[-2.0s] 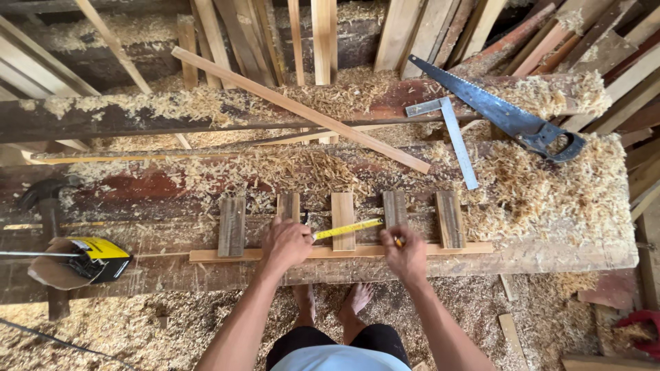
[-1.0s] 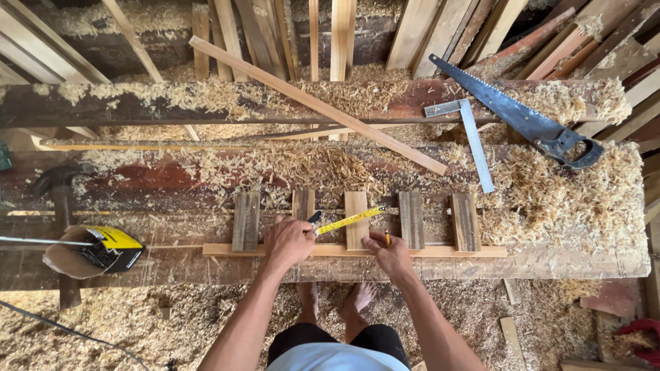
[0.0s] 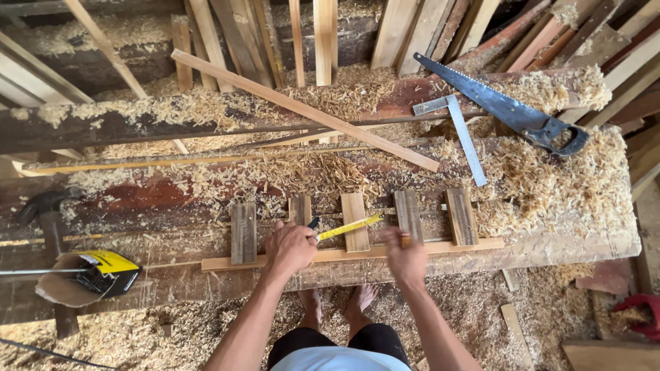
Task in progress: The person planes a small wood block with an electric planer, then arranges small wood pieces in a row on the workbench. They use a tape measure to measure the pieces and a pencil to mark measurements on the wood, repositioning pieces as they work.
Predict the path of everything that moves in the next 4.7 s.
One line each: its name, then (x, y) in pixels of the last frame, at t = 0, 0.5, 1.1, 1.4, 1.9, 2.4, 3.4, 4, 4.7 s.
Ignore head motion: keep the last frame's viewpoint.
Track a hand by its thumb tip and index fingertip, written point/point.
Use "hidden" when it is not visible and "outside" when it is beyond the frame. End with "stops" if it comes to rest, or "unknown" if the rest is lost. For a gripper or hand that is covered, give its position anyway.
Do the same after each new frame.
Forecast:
yellow and black tape measure: (312, 237) (326, 241) (279, 241) (273, 245) (270, 239) (230, 233) (230, 242) stops
short orange pencil: (403, 240) (399, 230) (356, 232) (349, 235) (363, 239) (339, 241) (337, 235) (318, 230) (314, 231)
brown streaked wood block: (300, 211) (300, 211) (300, 211) (300, 211) (300, 211) (305, 225) (307, 218) stops
left hand: (310, 244)/(312, 244) (320, 246)/(315, 251) (277, 249)/(268, 255) (272, 250)/(263, 256) (272, 242)/(272, 246) (234, 238)/(238, 239) (239, 247)/(239, 250) (234, 247)/(227, 253) (233, 249)/(228, 252)
right hand: (390, 234)/(389, 228) (394, 227)/(395, 225) (352, 235)/(351, 231) (344, 233)/(345, 235) (351, 232)/(352, 231) (320, 242)/(327, 235) (325, 232)/(328, 213) (308, 233)/(313, 228) (305, 234)/(309, 235)

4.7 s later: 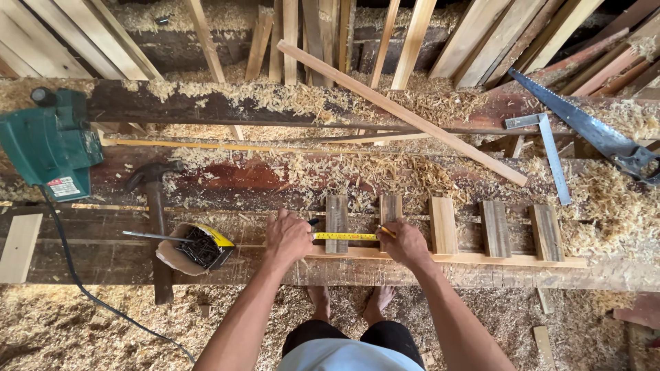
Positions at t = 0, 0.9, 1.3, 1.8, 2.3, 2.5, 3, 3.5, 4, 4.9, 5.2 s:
yellow and black tape measure: (310, 235) (306, 228) (303, 229) (290, 224) (260, 234) stops
short orange pencil: (387, 231) (416, 245) (415, 246) (420, 246) (467, 272) (494, 280) (496, 269) (507, 266) (447, 263) (409, 254) (423, 260)
left hand: (308, 238)/(302, 240) (304, 232)/(303, 230) (303, 229)/(300, 226) (290, 223)/(287, 223) (306, 216)/(291, 196) (383, 221)/(383, 203) (475, 254)/(479, 227) (462, 241)/(469, 219) (419, 248)/(427, 221) (381, 245)/(386, 216) (331, 223)/(329, 208)
right hand: (378, 232)/(380, 234) (398, 241)/(394, 236) (397, 241)/(393, 237) (405, 240)/(405, 238) (468, 252)/(447, 244) (491, 260)/(477, 262) (498, 272)/(490, 265) (507, 261)/(499, 257) (449, 261)/(441, 258) (412, 254)/(405, 252) (417, 258)/(413, 249)

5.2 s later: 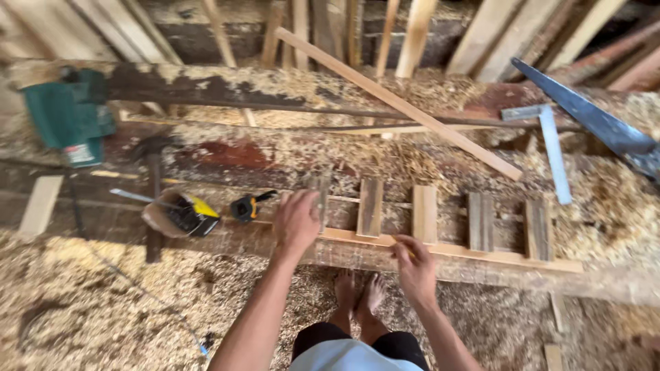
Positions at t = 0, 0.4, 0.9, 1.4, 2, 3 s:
short orange pencil: (406, 250) (468, 247) hidden hidden hidden (561, 271)
grey wood block: (320, 198) (320, 198) (320, 198) (317, 193) (326, 173) (327, 183)
brown streaked wood block: (369, 207) (369, 207) (368, 200) (368, 185) stops
pale wood block: (424, 213) (424, 213) (421, 206) (428, 190) stops
grey striped wood block: (481, 222) (481, 222) (481, 222) (482, 211) (479, 205) (479, 205)
dark striped wood block: (539, 230) (539, 230) (539, 230) (539, 230) (534, 220) (504, 205)
left hand: (317, 206)/(316, 192) (348, 214)/(342, 207) (376, 224)/(344, 206) (338, 208)/(307, 184) (353, 191)/(328, 168) (453, 257)/(465, 245)
right hand: (400, 247)/(397, 239) (462, 250)/(457, 245) (398, 230)/(429, 216) (454, 210)/(489, 202) (499, 222)/(532, 219) (543, 264)/(540, 265)

